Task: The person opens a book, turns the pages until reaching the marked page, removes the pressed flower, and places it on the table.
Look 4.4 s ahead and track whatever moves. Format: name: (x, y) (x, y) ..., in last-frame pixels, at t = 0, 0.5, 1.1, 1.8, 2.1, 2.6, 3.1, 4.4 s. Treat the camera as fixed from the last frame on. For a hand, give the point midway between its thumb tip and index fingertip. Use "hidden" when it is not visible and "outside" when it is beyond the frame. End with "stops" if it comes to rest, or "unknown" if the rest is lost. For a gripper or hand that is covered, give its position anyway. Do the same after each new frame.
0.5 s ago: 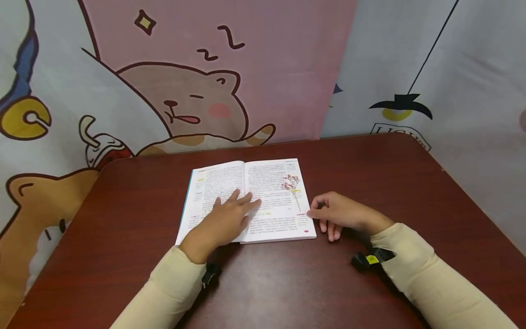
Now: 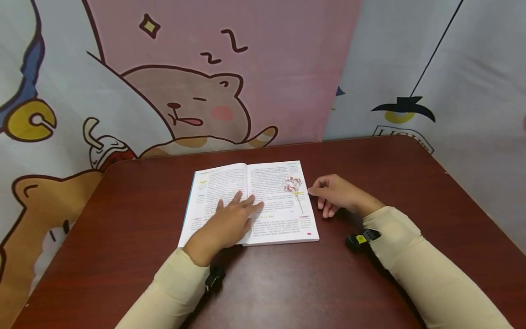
pressed pink flower sprig: (294, 189) (294, 189) (294, 188) (297, 189) (300, 190) (314, 189) (318, 190) (317, 186)
right hand: (316, 195) (310, 185) (308, 185) (310, 186) (313, 187) (326, 184) (332, 184) (315, 208)

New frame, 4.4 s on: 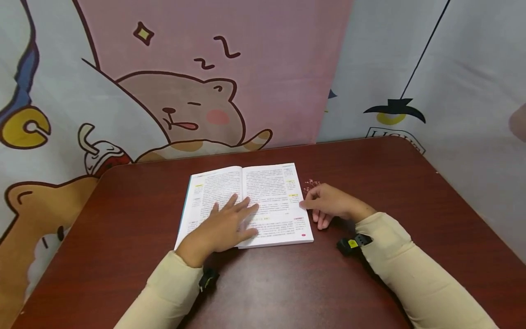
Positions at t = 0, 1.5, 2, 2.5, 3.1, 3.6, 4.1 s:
book with teal cover: (243, 206) (243, 206) (243, 204) (244, 204) (245, 203) (255, 202) hidden
left hand: (264, 219) (209, 232) (193, 221) (191, 207) (209, 203) (234, 192) unknown

